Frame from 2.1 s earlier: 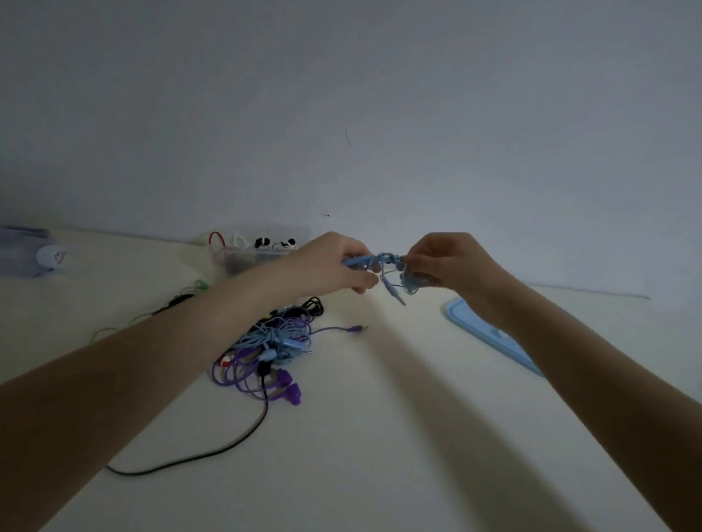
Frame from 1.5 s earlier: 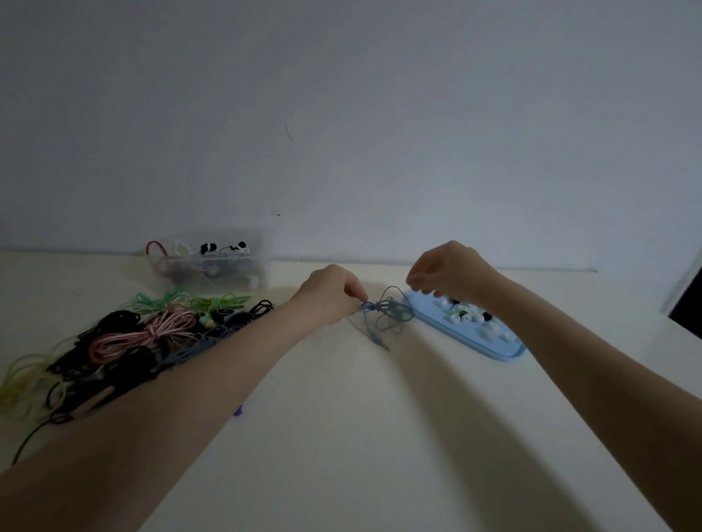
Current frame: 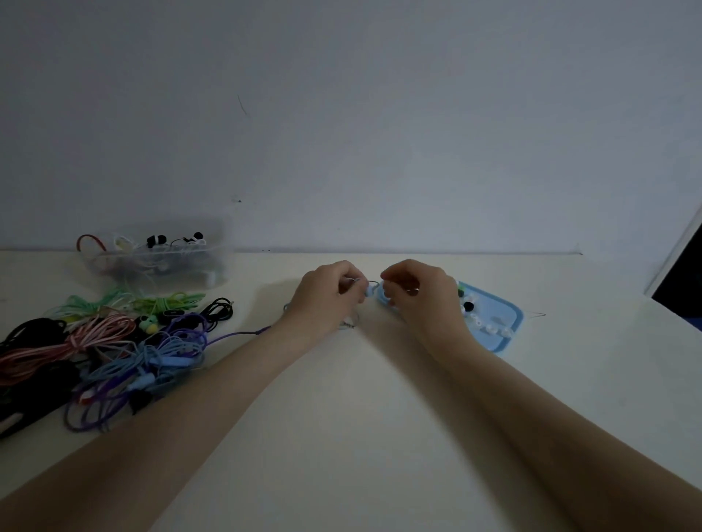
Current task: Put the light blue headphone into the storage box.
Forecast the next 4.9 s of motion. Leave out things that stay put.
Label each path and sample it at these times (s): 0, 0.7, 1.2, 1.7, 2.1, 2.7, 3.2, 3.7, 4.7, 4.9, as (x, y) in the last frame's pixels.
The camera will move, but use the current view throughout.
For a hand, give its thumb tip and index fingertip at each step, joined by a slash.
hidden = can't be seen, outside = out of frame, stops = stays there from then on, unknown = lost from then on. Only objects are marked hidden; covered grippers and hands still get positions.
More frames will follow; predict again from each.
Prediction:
light blue earphones: (360, 292) (346, 300) (342, 292) (342, 295) (341, 295) (344, 296) (344, 295) (346, 294) (346, 297) (347, 300)
white silicone ear tip: hidden (373, 289) (360, 283) (361, 285) (363, 285) (368, 288) stops
left hand: (365, 278)/(366, 285) (374, 303)/(370, 290) (356, 288)/(354, 280) (355, 290)/(357, 280) (358, 288)/(356, 282) (364, 290)/(364, 285) (369, 288)/(364, 288) (362, 286)/(363, 285) (361, 288)/(361, 277) (367, 287)/(361, 282)
right hand: (390, 282)/(382, 278) (376, 287)/(367, 285) (367, 282)/(358, 280) (368, 283)/(359, 281) (367, 286)/(359, 282) (373, 289)/(364, 286) (372, 291)/(363, 289) (374, 289)/(368, 285) (377, 280)/(368, 278) (413, 256)/(402, 257)

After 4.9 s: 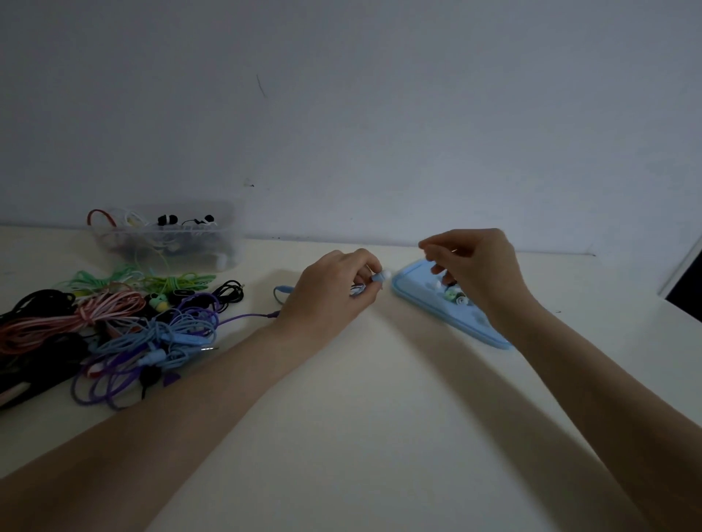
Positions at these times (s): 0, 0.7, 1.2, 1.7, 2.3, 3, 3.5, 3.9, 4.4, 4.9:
light blue earphones: (362, 287) (369, 293) (374, 302) (353, 302) (354, 306) (352, 310) (356, 312) stops
left hand: (383, 274)/(377, 269) (389, 283)/(393, 275) (399, 302)/(395, 304) (337, 266)/(365, 261) (368, 288)/(382, 278) (373, 262)/(373, 263) (377, 277)/(378, 268) (378, 280)/(377, 271) (378, 279)/(376, 273) (384, 286)/(378, 281)
right hand: (431, 245)/(420, 246) (443, 275)/(430, 273) (446, 274)/(434, 277) (403, 279)/(389, 279) (392, 280)/(386, 274) (392, 274)/(385, 270) (397, 269)/(388, 266) (395, 271)/(386, 266) (394, 272)/(383, 269) (393, 278)/(383, 276)

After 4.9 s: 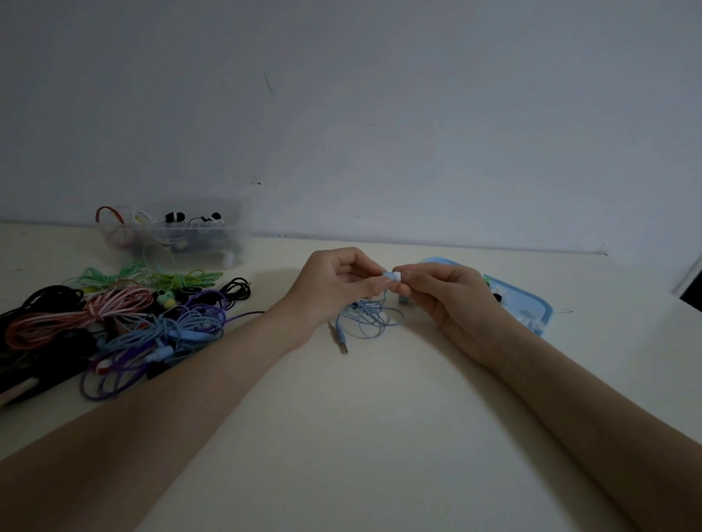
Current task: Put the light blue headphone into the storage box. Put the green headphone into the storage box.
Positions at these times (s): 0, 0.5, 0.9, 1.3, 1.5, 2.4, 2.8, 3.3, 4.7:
light blue earphones: (365, 314) (369, 313) (368, 314) (367, 314) (367, 313) (325, 249) (192, 137) (187, 209) (187, 209)
lime green earphones: (184, 281) (184, 281) (184, 281) (184, 281) (184, 281) (184, 281) (184, 281) (184, 281) (375, 289)
left hand: (392, 284)/(386, 279) (388, 277)/(386, 274) (387, 277)/(385, 273) (390, 283)/(388, 278) (390, 279)/(388, 276) (313, 243)/(324, 240) (177, 134)/(184, 129) (163, 182)/(176, 183) (374, 234)/(377, 224)
right hand: (402, 276)/(391, 274) (405, 272)/(393, 269) (406, 271)/(392, 271) (405, 278)/(390, 276) (404, 276)/(389, 277) (344, 260)/(334, 250) (214, 140)/(206, 134) (204, 184)/(198, 187) (379, 277)/(383, 269)

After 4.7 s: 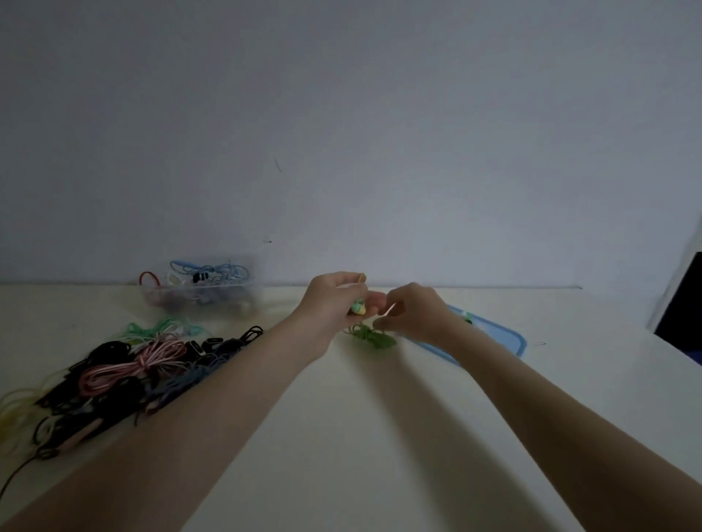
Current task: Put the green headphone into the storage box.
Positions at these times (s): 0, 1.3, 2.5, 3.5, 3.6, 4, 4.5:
left hand: (367, 287)/(369, 279) (374, 318)/(385, 306) (372, 313)/(376, 307) (382, 318)/(386, 312) stops
right hand: (374, 321)/(378, 314) (384, 333)/(387, 331) (395, 318)/(393, 316) (398, 316)/(389, 314) (397, 317)/(386, 314) (400, 312)/(389, 311) (404, 310)/(398, 310)

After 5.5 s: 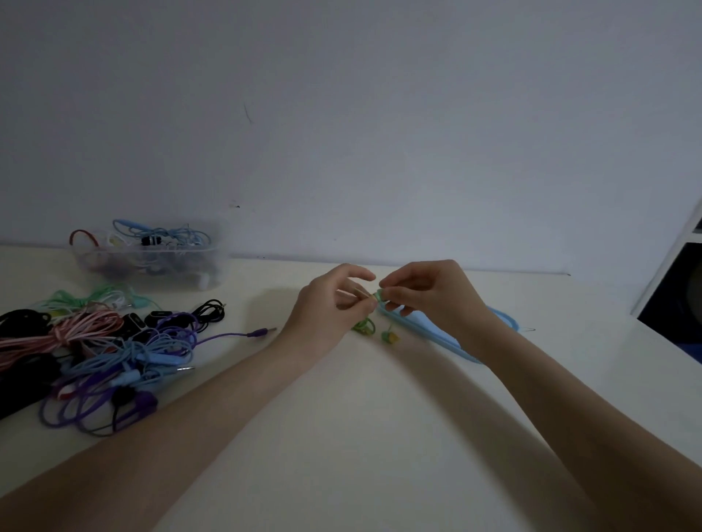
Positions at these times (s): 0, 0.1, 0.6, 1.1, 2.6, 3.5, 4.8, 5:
lime green earphones: (366, 324) (370, 326) (379, 328) (381, 326) (361, 310) (362, 317) stops
green silicone ear tip: (381, 295) (382, 297) (385, 294) (386, 296) (365, 298) stops
green silicone ear tip: hidden hidden hidden (456, 300) (375, 304) (380, 291) stops
left hand: (375, 299)/(378, 280) (381, 303)/(390, 273) (382, 298)/(402, 282) (383, 302)/(402, 289) (378, 308)/(379, 292) (374, 299)/(373, 292) (378, 301)/(380, 294) (376, 300)/(379, 296)
right hand: (383, 296)/(382, 291) (388, 292)/(385, 285) (441, 260)/(428, 267) (478, 315)/(454, 299) (374, 300)/(368, 301) (386, 295)/(377, 287) (387, 296)/(377, 290) (389, 297)/(382, 294)

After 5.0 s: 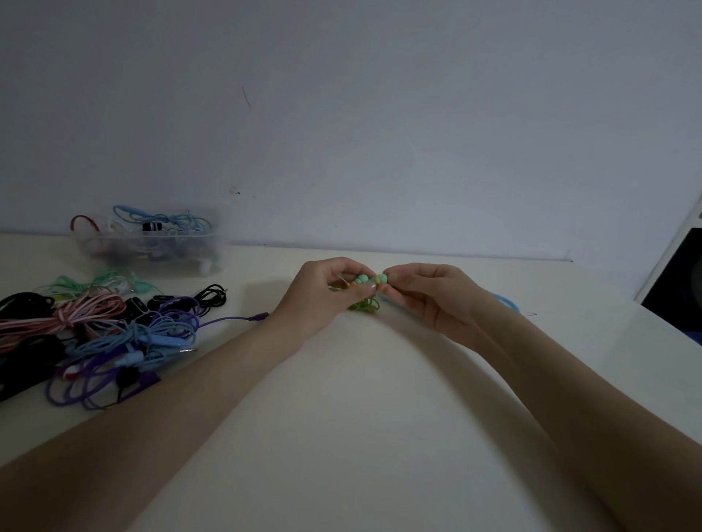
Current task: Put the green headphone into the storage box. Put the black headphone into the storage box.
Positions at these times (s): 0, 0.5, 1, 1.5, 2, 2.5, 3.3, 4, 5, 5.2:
lime green earphones: (364, 301) (363, 303) (363, 302) (328, 253) (188, 203) (182, 227) stops
black earphones: (207, 298) (207, 298) (207, 298) (207, 298) (207, 298) (207, 298) (324, 206) (365, 295) (337, 300) (336, 297)
green silicone ear tip: (383, 279) (380, 276) (379, 279) (323, 238) (185, 184) hidden hidden hidden hidden hidden
left hand: (377, 284)/(379, 279) (371, 276)/(377, 282) (373, 280)/(375, 280) (317, 244)/(317, 240) (182, 186)/(181, 186) (173, 232)/(180, 218) (325, 246)/(332, 230) (355, 298)/(359, 300) (316, 309)/(330, 298) (326, 289)/(333, 279)
right hand: (389, 281)/(383, 278) (388, 276)/(379, 276) (386, 274)/(381, 274) (329, 261)/(331, 256) (195, 206)/(201, 202) (189, 270)/(175, 270) (342, 207)/(335, 199) (401, 261)/(394, 265) (351, 287)/(343, 284) (347, 290)/(344, 290)

